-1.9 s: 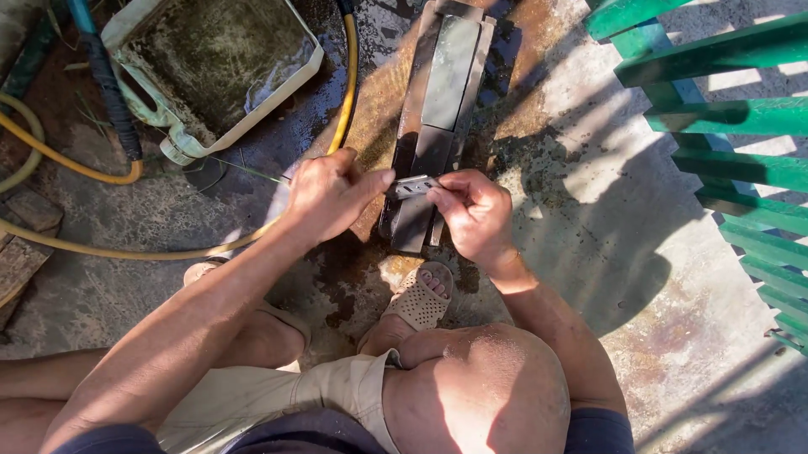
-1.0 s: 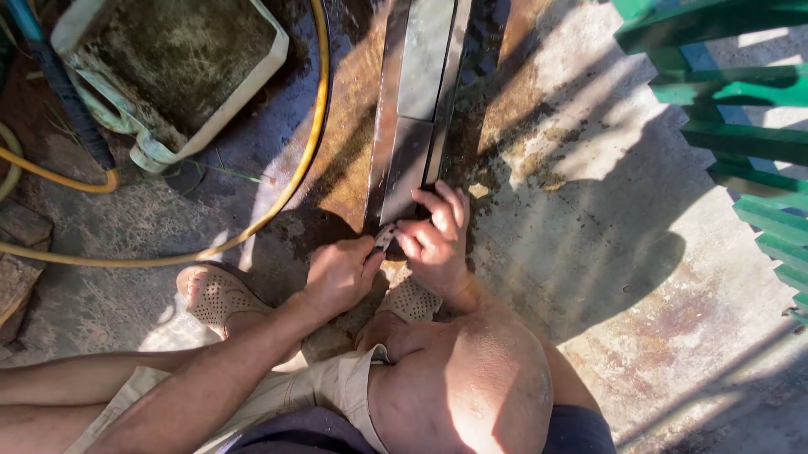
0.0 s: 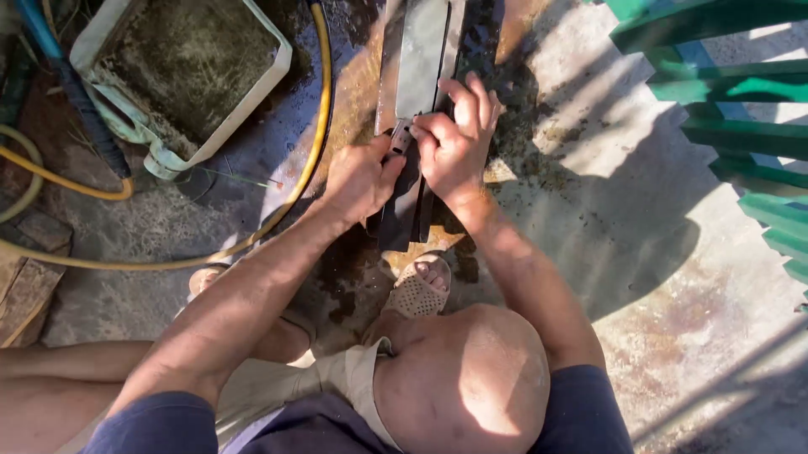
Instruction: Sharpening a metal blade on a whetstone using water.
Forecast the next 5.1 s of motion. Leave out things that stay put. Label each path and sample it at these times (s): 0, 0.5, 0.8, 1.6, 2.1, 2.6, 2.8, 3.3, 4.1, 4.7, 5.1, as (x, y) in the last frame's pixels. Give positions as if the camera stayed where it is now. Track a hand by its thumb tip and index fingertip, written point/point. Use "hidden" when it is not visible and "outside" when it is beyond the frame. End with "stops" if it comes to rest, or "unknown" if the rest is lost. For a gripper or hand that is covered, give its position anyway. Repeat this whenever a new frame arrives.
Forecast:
small slotted metal blade: (400, 139) (390, 184) (409, 104) (381, 136) (381, 151) (398, 89) (385, 164) (394, 102) (398, 76) (381, 146) (385, 147)
whetstones in wooden holder: (415, 121) (415, 121) (415, 121) (392, 185) (382, 186) stops
left hand: (398, 174)/(383, 176) (393, 205)/(385, 202) (406, 137)/(394, 136) (377, 168)/(368, 165) (381, 160)/(371, 151) (388, 138)/(375, 134) (383, 164)/(372, 158) (389, 145)/(376, 143) (391, 128)/(383, 122) (382, 149)/(369, 134) (385, 146)/(369, 138)
right hand: (412, 139)/(418, 140) (408, 167)/(414, 167) (418, 114)/(427, 106) (374, 230)/(414, 177) (401, 119)/(401, 107) (407, 91)/(414, 88) (405, 120)/(411, 118) (401, 99)/(409, 101) (401, 92)/(407, 88) (397, 116)/(401, 111) (398, 105)/(403, 101)

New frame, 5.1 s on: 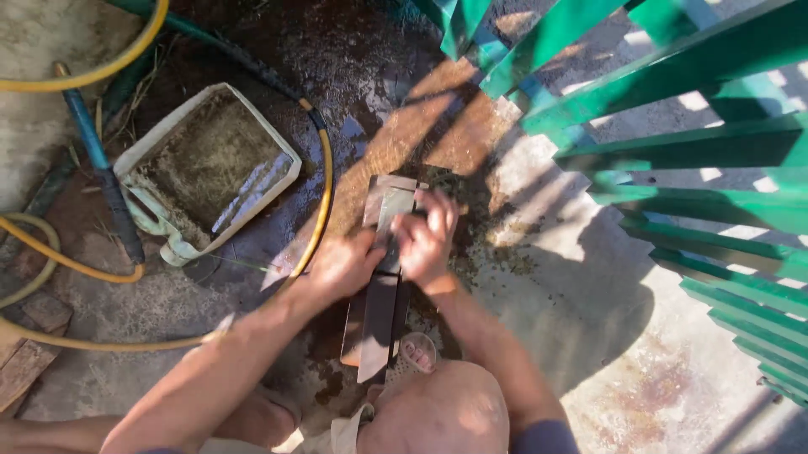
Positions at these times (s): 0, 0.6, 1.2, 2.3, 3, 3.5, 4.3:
small slotted metal blade: (386, 238) (389, 214) (390, 205) (385, 210) (395, 166) (379, 222) (380, 227)
left hand: (386, 236)/(372, 230) (391, 235)/(378, 227) (386, 235)/(375, 232) (383, 233)/(372, 229) (389, 174)/(384, 174) (375, 230)/(367, 228) (385, 227)/(379, 216)
right hand: (399, 207)/(403, 205) (403, 198)/(407, 194) (396, 210)/(402, 210) (396, 206)/(397, 204) (421, 182)/(428, 176) (390, 236)/(410, 213) (386, 208)/(444, 162)

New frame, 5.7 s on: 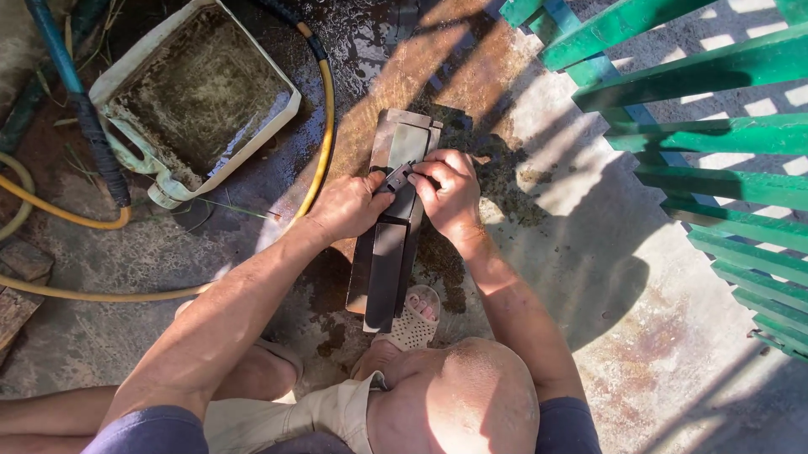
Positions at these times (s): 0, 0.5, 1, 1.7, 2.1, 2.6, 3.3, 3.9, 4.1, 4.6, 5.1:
small slotted metal blade: (396, 179) (402, 141) (391, 192) (395, 174) (389, 185) (397, 141) (394, 176) (403, 129) (393, 156) (395, 140) (380, 175)
left hand: (393, 202)/(383, 191) (396, 178)/(378, 172) (393, 187)/(374, 179) (393, 182)/(375, 175) (389, 187)/(371, 180) (398, 169)/(379, 165) (395, 176)/(373, 147) (396, 170)/(376, 153) (392, 175)/(372, 147) (388, 174)/(371, 169) (377, 186)/(362, 174)
right hand: (415, 177)/(419, 171) (416, 148)/(419, 146) (411, 156)/(413, 157) (410, 153)/(415, 156) (406, 157)/(410, 157) (412, 138)/(416, 136) (413, 143)/(417, 142) (414, 132)/(417, 129) (408, 143)/(412, 140) (406, 148)/(408, 146) (392, 160)/(397, 158)

